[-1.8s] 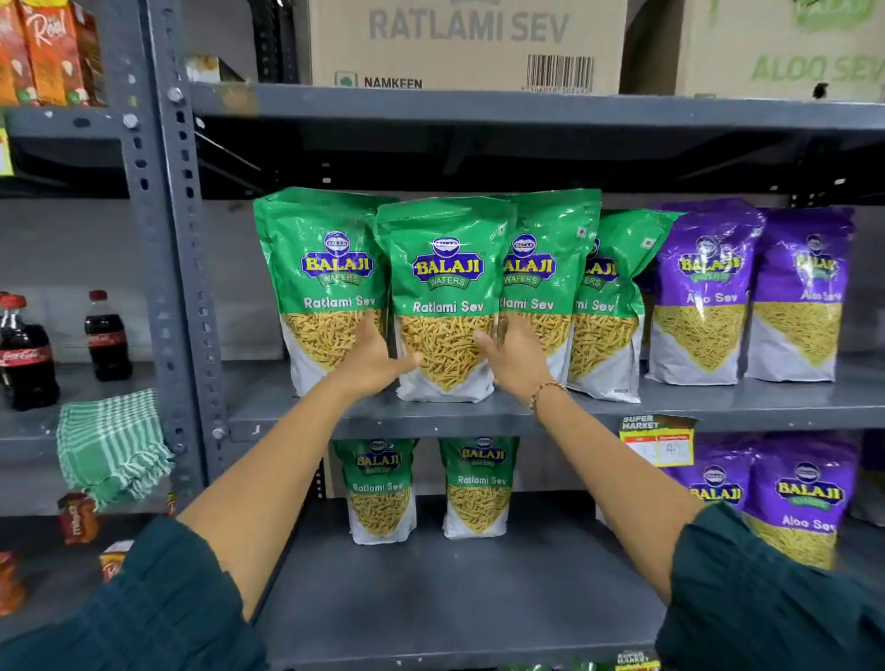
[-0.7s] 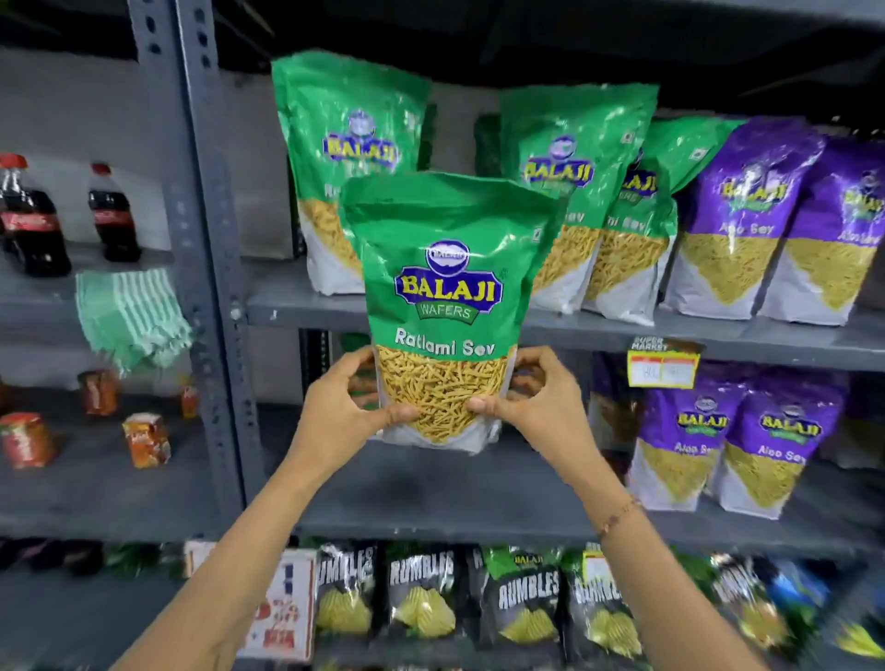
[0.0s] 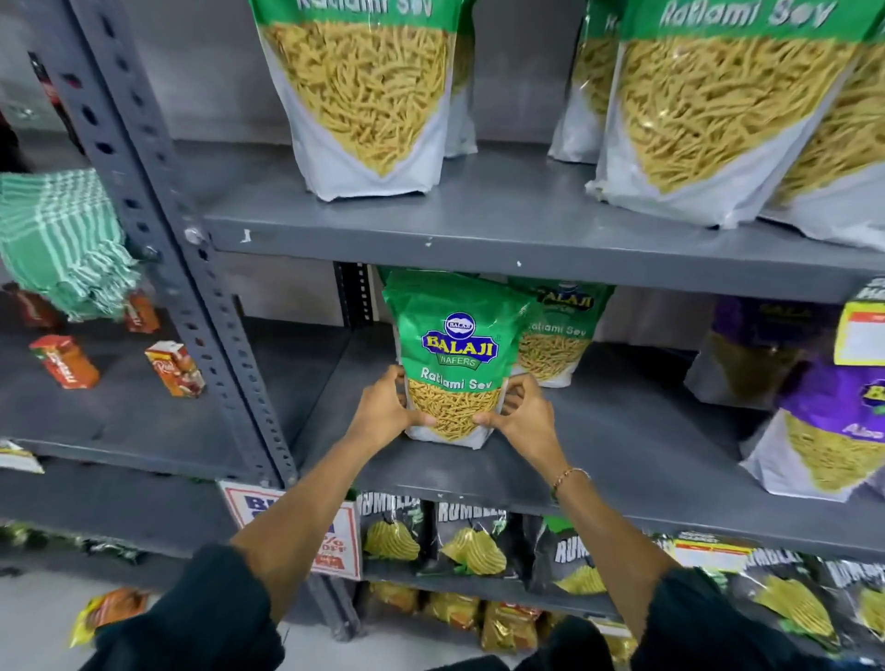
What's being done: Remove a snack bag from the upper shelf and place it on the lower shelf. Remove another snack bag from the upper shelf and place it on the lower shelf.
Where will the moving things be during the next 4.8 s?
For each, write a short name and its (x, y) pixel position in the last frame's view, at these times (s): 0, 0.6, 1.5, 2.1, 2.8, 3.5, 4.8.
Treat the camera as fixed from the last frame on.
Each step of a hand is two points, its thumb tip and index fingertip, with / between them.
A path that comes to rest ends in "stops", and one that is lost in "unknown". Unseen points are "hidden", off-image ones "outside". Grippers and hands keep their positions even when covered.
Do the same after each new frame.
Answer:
green Balaji Ratlami Sev bag: (726, 62) (726, 62) (726, 62) outside outside (620, 420) (596, 384)
left hand: (440, 422)/(414, 378) (430, 426)/(410, 418) (629, 70)/(581, 84) (663, 116)/(625, 105) (643, 222)/(557, 164) (591, 494)/(538, 447) (577, 396)/(568, 383)
right hand: (468, 420)/(503, 392) (490, 429)/(517, 391) (801, 115)/(847, 111) (743, 133)/(807, 107) (748, 290)/(839, 204) (631, 505)/(665, 476) (617, 420)/(606, 414)

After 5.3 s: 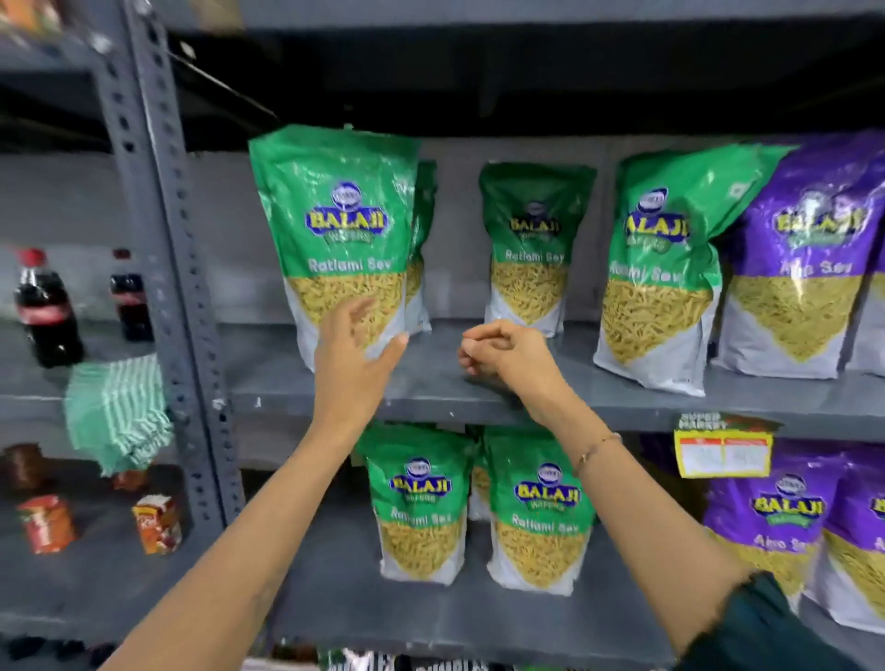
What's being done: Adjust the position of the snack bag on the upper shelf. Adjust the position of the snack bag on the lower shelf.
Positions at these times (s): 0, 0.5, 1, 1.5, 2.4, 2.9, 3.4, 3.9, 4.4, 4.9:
green Balaji Ratlami Sev bag: (344, 249) (353, 255) (373, 255) stops
green Ratlami Sev bag with bent corner: (666, 270) (666, 270) (666, 270) (666, 270) (623, 274) (544, 267) (543, 267) (544, 282) stops
left hand: (404, 331)/(375, 298) (346, 338)/(320, 322) (359, 343)/(337, 316) (406, 307)/(401, 291) (610, 338)/(590, 329) (546, 351)/(502, 323) (543, 350)/(503, 321) (514, 332)/(485, 308) (418, 528)/(376, 499) (409, 566)/(387, 538)
right hand: (465, 348)/(467, 343) (364, 338)/(392, 321) (387, 338)/(422, 327) (478, 336)/(487, 322) (642, 344)/(666, 322) (578, 340)/(578, 320) (578, 340)/(578, 318) (600, 328)/(603, 315) (481, 541)/(481, 525) (437, 559)/(457, 536)

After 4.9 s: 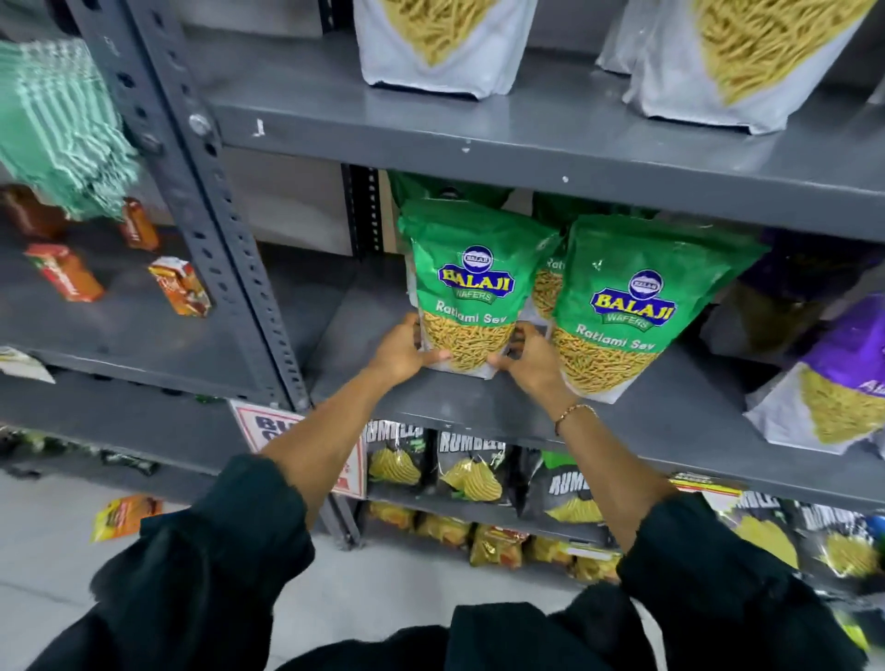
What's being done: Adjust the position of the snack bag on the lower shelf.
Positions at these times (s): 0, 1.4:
green Balaji Ratlami Sev bag: (473, 293) (421, 288)
left hand: (454, 360)/(428, 330) (576, 375)/(543, 318)
right hand: (485, 357)/(507, 337) (629, 394)/(661, 381)

